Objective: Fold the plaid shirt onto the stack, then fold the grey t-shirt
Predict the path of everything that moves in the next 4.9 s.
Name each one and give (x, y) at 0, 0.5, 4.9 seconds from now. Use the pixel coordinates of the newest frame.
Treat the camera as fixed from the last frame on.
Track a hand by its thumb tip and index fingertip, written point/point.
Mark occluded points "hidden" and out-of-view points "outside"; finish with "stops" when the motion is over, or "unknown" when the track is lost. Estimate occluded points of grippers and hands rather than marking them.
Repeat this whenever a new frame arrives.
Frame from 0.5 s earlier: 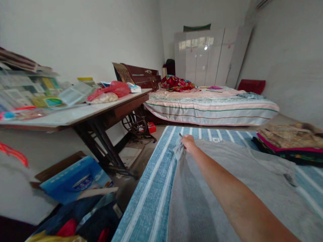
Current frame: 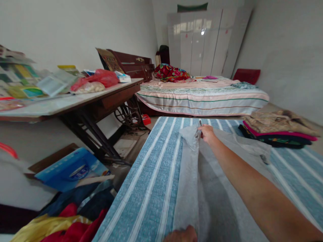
grey t-shirt: (222, 188) (237, 210) (222, 171)

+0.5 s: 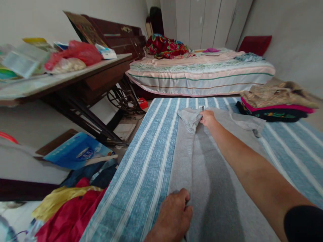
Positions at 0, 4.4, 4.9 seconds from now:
grey t-shirt: (220, 175) (214, 147) (210, 144)

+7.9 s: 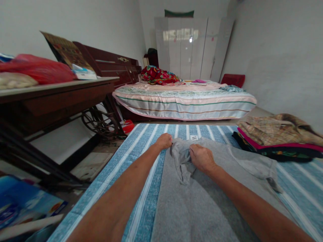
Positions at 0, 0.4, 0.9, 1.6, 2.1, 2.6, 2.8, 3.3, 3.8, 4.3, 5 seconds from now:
grey t-shirt: (213, 192) (212, 191) (212, 192) (212, 192) (211, 192) (211, 192) (211, 194) (213, 197) (211, 196) (213, 207) (220, 221)
left hand: (169, 144)/(171, 144) (171, 143)/(173, 143) (172, 142)/(173, 141) (173, 140)/(172, 140) (174, 137)/(172, 140) (171, 141)/(171, 140) (170, 141)/(170, 139) (177, 147)/(177, 146) (181, 152)/(179, 145) (183, 151)/(180, 144) (179, 165)/(181, 158)
right hand: (192, 151)/(191, 152) (196, 150)/(197, 154) (197, 151)/(199, 155) (198, 152)/(199, 156) (199, 153)/(200, 157) (199, 153)/(200, 157) (199, 153)/(200, 156) (199, 152)/(200, 156) (198, 157)/(199, 156) (206, 157)/(206, 153) (197, 172)/(188, 164)

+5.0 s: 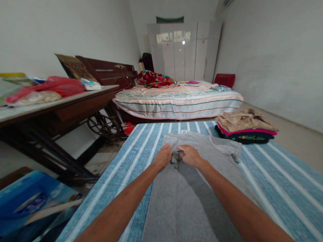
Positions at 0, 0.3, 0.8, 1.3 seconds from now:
right hand: (182, 155)/(177, 150) (180, 155)/(173, 154) (180, 157)/(176, 157) (188, 169)/(187, 172)

